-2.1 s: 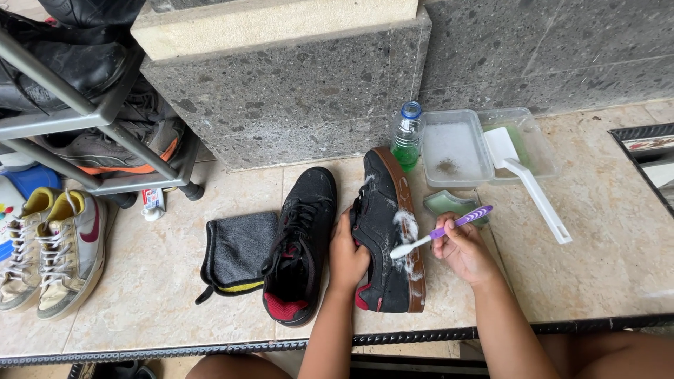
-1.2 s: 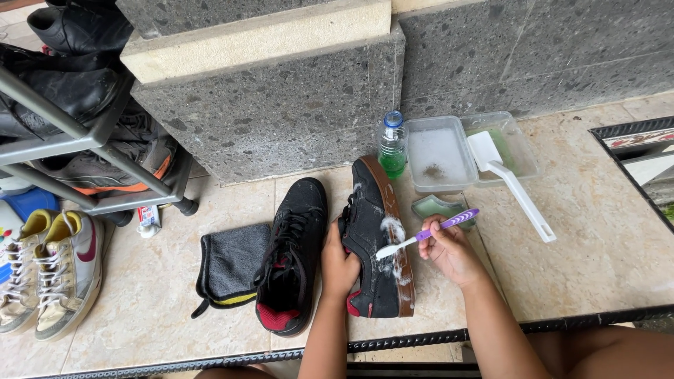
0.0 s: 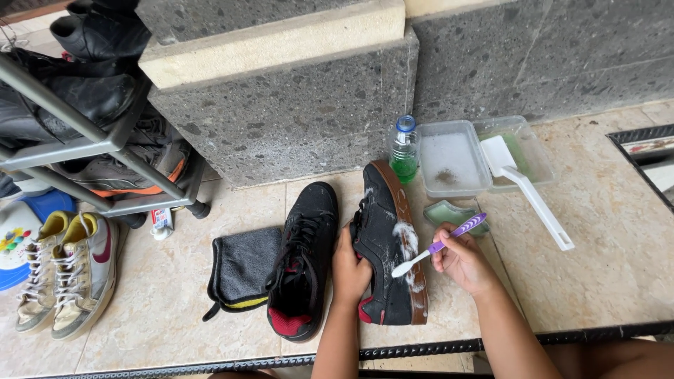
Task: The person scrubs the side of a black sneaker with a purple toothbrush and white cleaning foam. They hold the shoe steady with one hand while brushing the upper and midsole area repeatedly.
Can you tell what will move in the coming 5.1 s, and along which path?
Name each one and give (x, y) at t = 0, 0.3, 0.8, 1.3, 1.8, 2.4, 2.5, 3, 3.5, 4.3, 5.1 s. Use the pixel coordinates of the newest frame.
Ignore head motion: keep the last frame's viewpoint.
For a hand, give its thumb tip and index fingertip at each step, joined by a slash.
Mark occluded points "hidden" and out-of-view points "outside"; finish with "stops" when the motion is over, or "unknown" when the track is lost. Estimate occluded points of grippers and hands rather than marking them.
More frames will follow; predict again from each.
purple and white toothbrush: (439, 244) (440, 239) (442, 239) (441, 239) (445, 241) (448, 233) (448, 236) (445, 236) (446, 235) (446, 242) (446, 234)
left hand: (368, 250)/(361, 223) (367, 250)/(362, 223) (367, 249)/(359, 219) (365, 249)/(360, 219) (364, 253)/(359, 219) (366, 252)/(360, 220) (364, 252)/(360, 220) (365, 251)/(362, 222) (365, 251)/(362, 222) (365, 252)/(352, 214) (363, 256)/(352, 213)
right hand: (443, 231)/(436, 237) (446, 227)/(438, 233) (448, 228)/(440, 233) (446, 227)/(440, 232) (451, 229)/(444, 233) (454, 221)/(447, 227) (453, 222)/(446, 229) (450, 222)/(443, 230) (454, 222)/(445, 228) (450, 228)/(444, 235) (452, 223)/(444, 227)

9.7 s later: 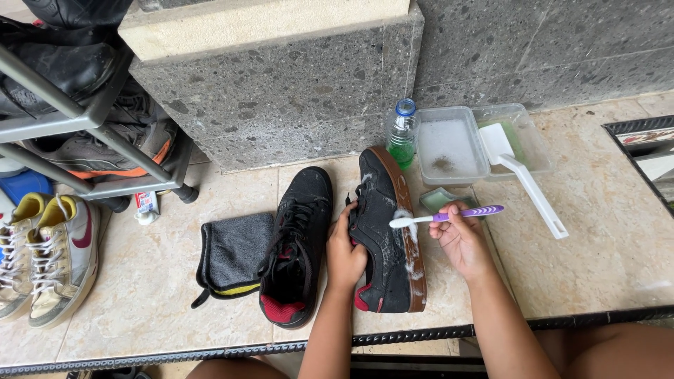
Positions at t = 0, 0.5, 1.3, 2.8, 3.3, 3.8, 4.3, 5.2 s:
left hand: (357, 242)/(357, 201) (357, 247)/(357, 204) (358, 250)/(344, 199) (356, 249)/(342, 200) (357, 247)/(345, 202) stops

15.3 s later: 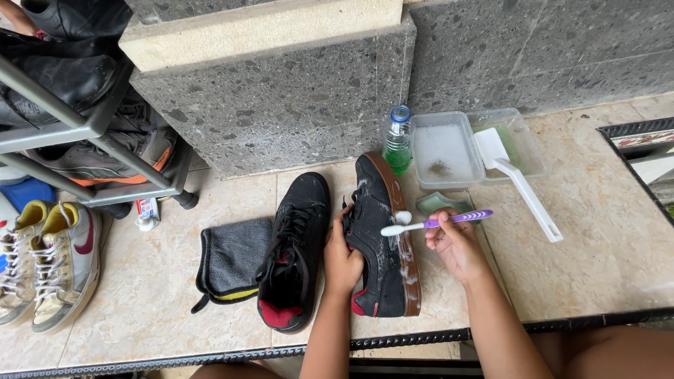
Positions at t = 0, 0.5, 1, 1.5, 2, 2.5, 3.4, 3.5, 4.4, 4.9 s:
purple and white toothbrush: (437, 222) (427, 237) (435, 228) (428, 241) (425, 239) (423, 246) (428, 243) (432, 236) (428, 244) (436, 229)
right hand: (443, 214)/(433, 217) (430, 222)/(424, 230) (441, 216)/(432, 221) (430, 225)/(424, 233) (430, 226)/(423, 232) (424, 230)/(420, 240) (430, 232)/(425, 241) (436, 225)/(429, 233) (431, 229)/(424, 239) (443, 218)/(432, 224)

